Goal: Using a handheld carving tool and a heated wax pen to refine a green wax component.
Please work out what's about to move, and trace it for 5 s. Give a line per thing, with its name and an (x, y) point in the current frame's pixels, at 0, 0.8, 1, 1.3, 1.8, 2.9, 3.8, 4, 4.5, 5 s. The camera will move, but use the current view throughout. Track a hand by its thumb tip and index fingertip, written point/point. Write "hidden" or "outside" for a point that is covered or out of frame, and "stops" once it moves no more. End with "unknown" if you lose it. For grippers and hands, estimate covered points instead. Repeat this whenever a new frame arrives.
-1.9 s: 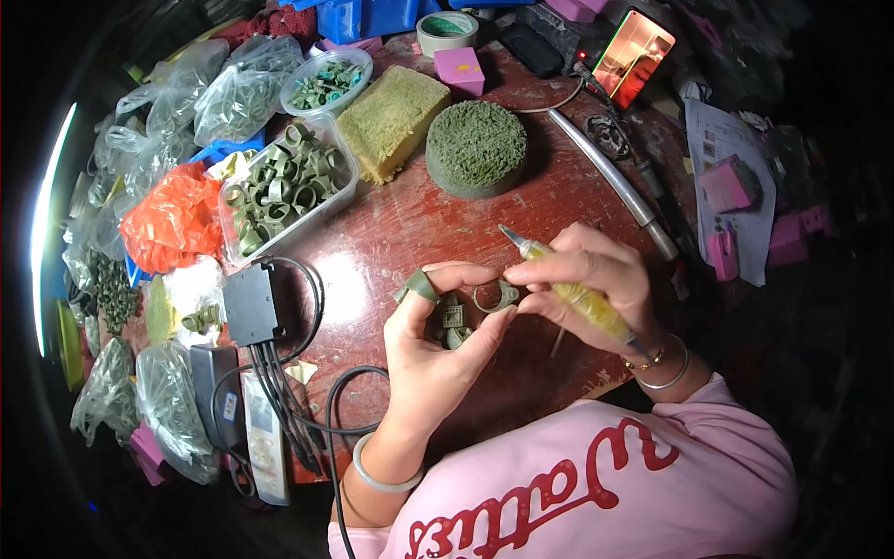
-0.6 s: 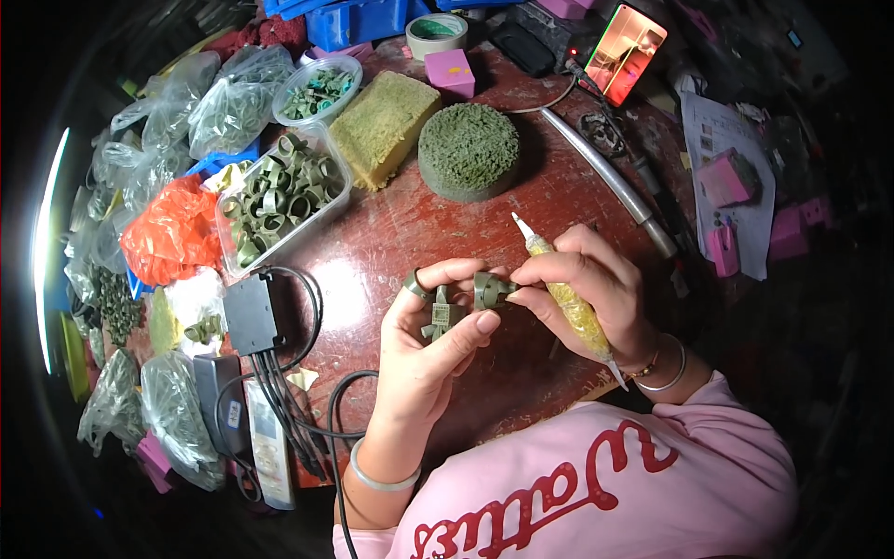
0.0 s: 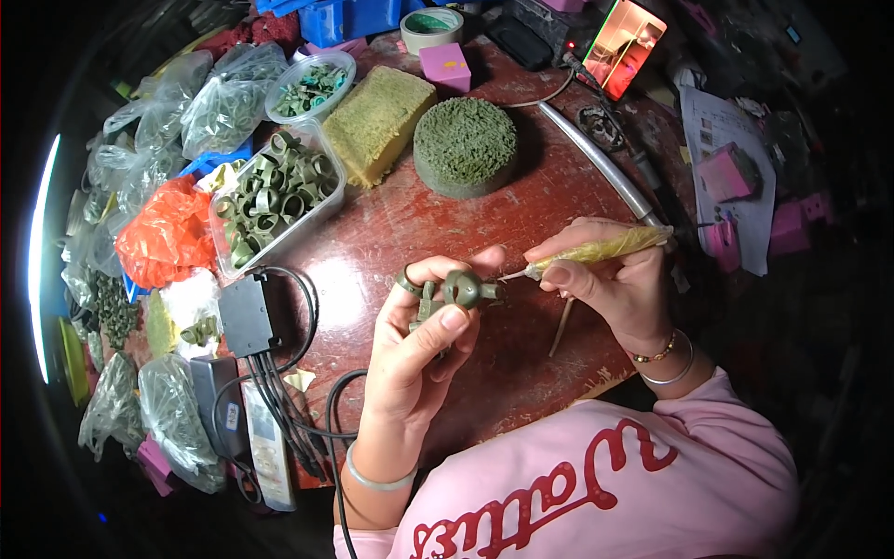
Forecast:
yellow-wrapped carving tool: (598, 250) (584, 330) (577, 343) (573, 348) (570, 350) (567, 357) (590, 326) (600, 321) (597, 322) (579, 321)
green wax ring: (465, 289) (466, 290) (467, 292) (470, 291) (469, 291) (456, 298) (451, 285) (446, 286) (442, 280) (454, 281)
bunch of green wax rings: (426, 310) (428, 310) (427, 312) (429, 311) (429, 312) (422, 315) (411, 314) (408, 316) (415, 296) (421, 303)
left hand: (455, 307)/(452, 263) (463, 318)/(449, 260) (468, 322)/(446, 262) (473, 322)/(447, 263) (471, 324)/(446, 264) (458, 327)/(434, 270) (464, 314)/(424, 265) (458, 316)/(418, 268) (445, 310)/(417, 262) (459, 312)/(431, 256)
right hand: (541, 277)/(533, 253) (525, 340)/(532, 290) (510, 344)/(517, 304) (509, 343)/(513, 307) (508, 343)/(510, 307) (497, 351)/(501, 312) (515, 336)/(516, 309) (522, 331)/(526, 307) (521, 336)/(534, 303) (525, 324)/(524, 295)

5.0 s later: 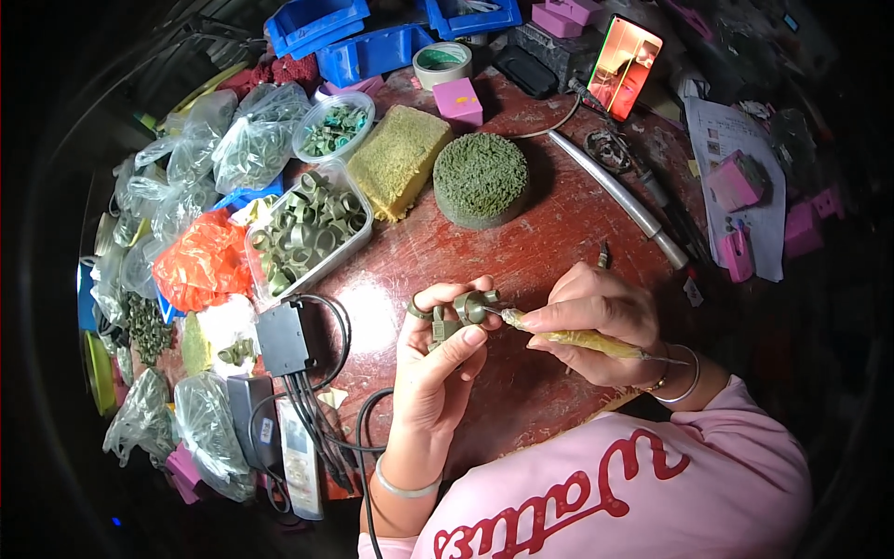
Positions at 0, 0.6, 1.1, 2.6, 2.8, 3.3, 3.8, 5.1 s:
yellow-wrapped carving tool: (584, 340) (576, 348) (571, 342) (576, 349) (579, 346) (594, 333) (606, 301) (592, 305)
green wax ring: (472, 306) (472, 308) (468, 312) (458, 318) (454, 320) (453, 319) (471, 312) (489, 323)
bunch of green wax rings: (443, 327) (443, 329) (440, 329) (457, 358) (455, 359) (454, 359) (449, 322) (454, 342)
left hand: (477, 335)/(452, 285) (478, 335)/(450, 287) (471, 338)/(444, 291) (451, 334)/(444, 294) (446, 334)/(440, 295) (443, 334)/(435, 293) (461, 338)/(448, 287) (480, 350)/(470, 293)
right hand: (536, 344)/(531, 318) (532, 343)/(524, 327) (524, 349)/(518, 324) (545, 372)/(534, 365) (543, 365)/(533, 363) (561, 364)/(547, 357) (567, 324)/(555, 308) (550, 333)/(537, 312)

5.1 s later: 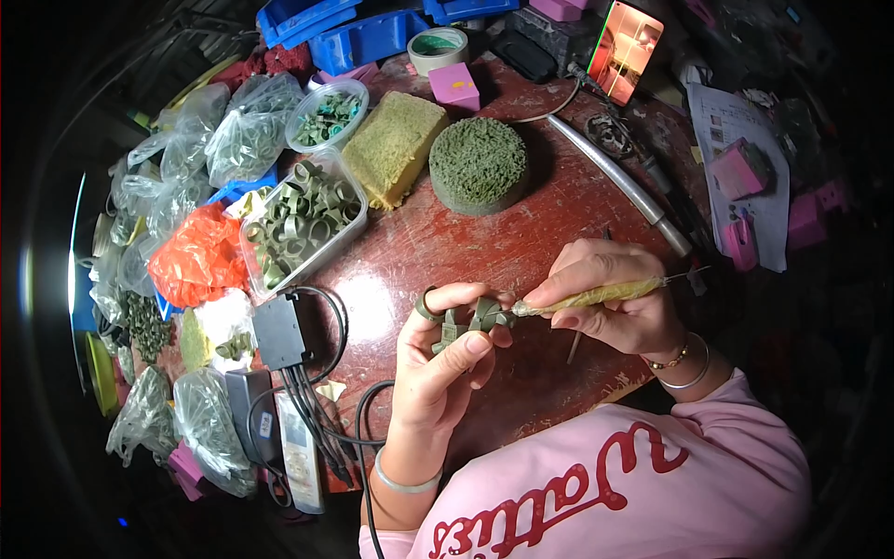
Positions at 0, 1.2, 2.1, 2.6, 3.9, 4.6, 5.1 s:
yellow-wrapped carving tool: (594, 295) (565, 305) (587, 275) (604, 325) (573, 304) stops
green wax ring: (487, 313) (494, 342) (485, 312) (490, 322) (508, 306) stops
bunch of green wax rings: (451, 333) (478, 371) (454, 334) (456, 338) (471, 338) stops
left hand: (478, 341)/(468, 282) (476, 336)/(505, 319) (499, 341)/(479, 286) (497, 352)/(483, 293) (527, 348)/(497, 275) (519, 343)/(505, 287) (519, 335)/(502, 282)
right hand: (550, 324)/(537, 301) (529, 355)/(518, 328) (599, 301)/(542, 273) (540, 347)/(528, 318) (527, 319)/(524, 297) stops

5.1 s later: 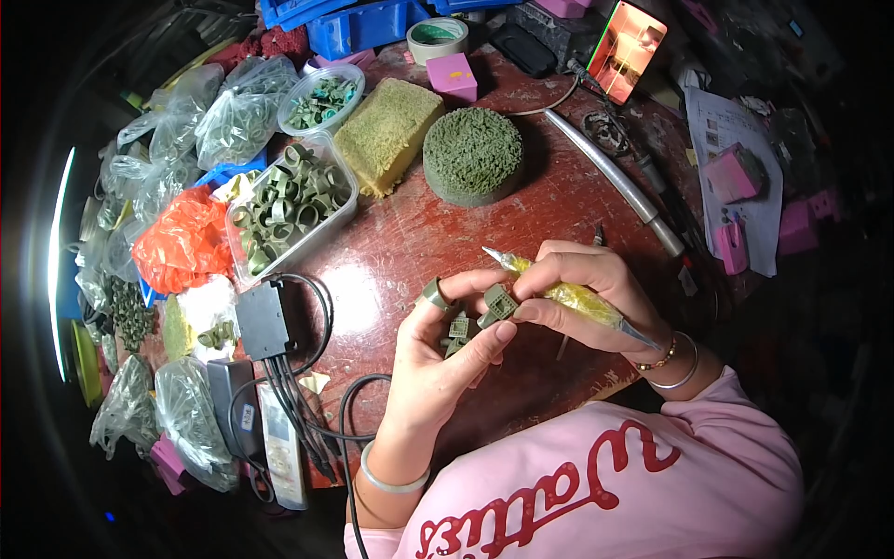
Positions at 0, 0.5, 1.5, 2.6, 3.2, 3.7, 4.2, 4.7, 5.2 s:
yellow-wrapped carving tool: (570, 296) (567, 286) (552, 276) (512, 278) (504, 279) (516, 278) (542, 279) (578, 267) (555, 291)
green wax ring: (499, 303) (474, 295) hidden hidden hidden hidden hidden hidden hidden
bunch of green wax rings: (458, 333) (450, 314) (274, 183) hidden hidden hidden hidden hidden hidden
square-faced green wax ring: hidden hidden (395, 349) (395, 349) (395, 349) (395, 349) (420, 324) (453, 291) (472, 294)
left hand: (510, 329)/(493, 274) (478, 312)/(477, 270) (288, 179)/(271, 172) (527, 434)/(519, 445) (538, 457)/(524, 465) (481, 490)/(465, 499) (465, 475)/(437, 442) (466, 317)/(440, 274) (487, 314)/(463, 275)
right hand: (519, 316)/(520, 296) (516, 300)/(516, 284) (504, 279)/(506, 275) (485, 291)/(487, 283) (480, 295)/(480, 284) (487, 289)/(488, 280) (495, 291)/(499, 287) (521, 266)/(517, 260) (505, 291)/(503, 280)

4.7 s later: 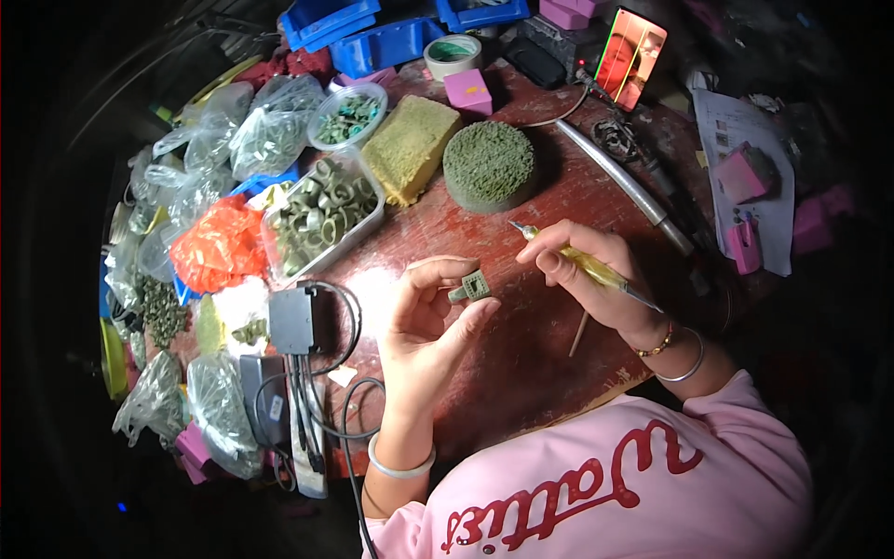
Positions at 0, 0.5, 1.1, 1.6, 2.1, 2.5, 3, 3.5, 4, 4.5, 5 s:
yellow-wrapped carving tool: (587, 266) (566, 288) (564, 293) (562, 304) (568, 298) (589, 273) (589, 286) (591, 285) (581, 277) (570, 280) (559, 296)
square-faced green wax ring: (472, 288) (490, 291) (493, 290) (495, 289) (501, 294) (491, 285) (480, 291) (486, 289) (493, 296) (494, 292) (501, 289)
left hand: (484, 312)/(459, 272) (504, 310)/(482, 274) (506, 309)/(484, 273) (480, 286)/(491, 283) (516, 317)/(498, 267) (489, 309)/(482, 260) (457, 310)/(484, 265) (478, 315)/(481, 266) (507, 324)/(493, 274) (510, 309)/(493, 265) (514, 319)/(501, 270)
right hand: (534, 264)/(531, 260) (520, 288)/(518, 278) (520, 297)/(516, 289) (518, 309)/(513, 294) (523, 304)/(521, 290) (566, 277)/(543, 243) (534, 306)/(528, 283) (540, 302)/(534, 276) (535, 312)/(522, 288) (534, 282)/(516, 258) (524, 306)/(518, 287)

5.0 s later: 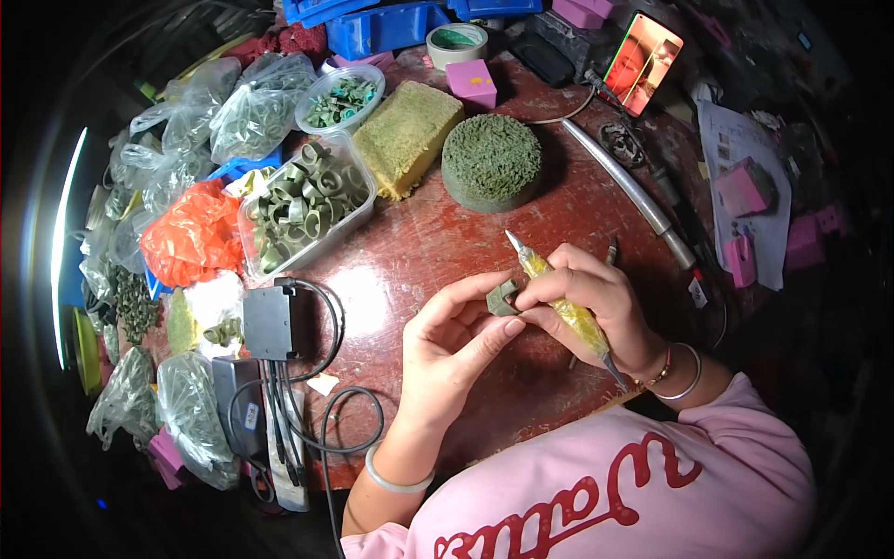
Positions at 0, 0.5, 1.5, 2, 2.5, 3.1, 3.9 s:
yellow-wrapped carving tool: (566, 307) (578, 302) (576, 303) (573, 304) (574, 304) (586, 303) (577, 310)
square-faced green wax ring: (503, 298) (514, 305) (505, 303) (503, 301) (503, 301) (462, 280) (261, 257)
left hand: (516, 331)/(503, 277) (522, 333)/(511, 287) (515, 327)/(500, 278) (514, 327)/(498, 279) (516, 325)/(499, 277) (433, 285)/(456, 274) (299, 288)/(251, 242)
right hand: (527, 317)/(524, 297) (535, 303)/(534, 276) (534, 297)/(534, 279) (533, 300)/(533, 283) (533, 299)/(532, 282) (546, 294)/(544, 279) (537, 302)/(535, 289)

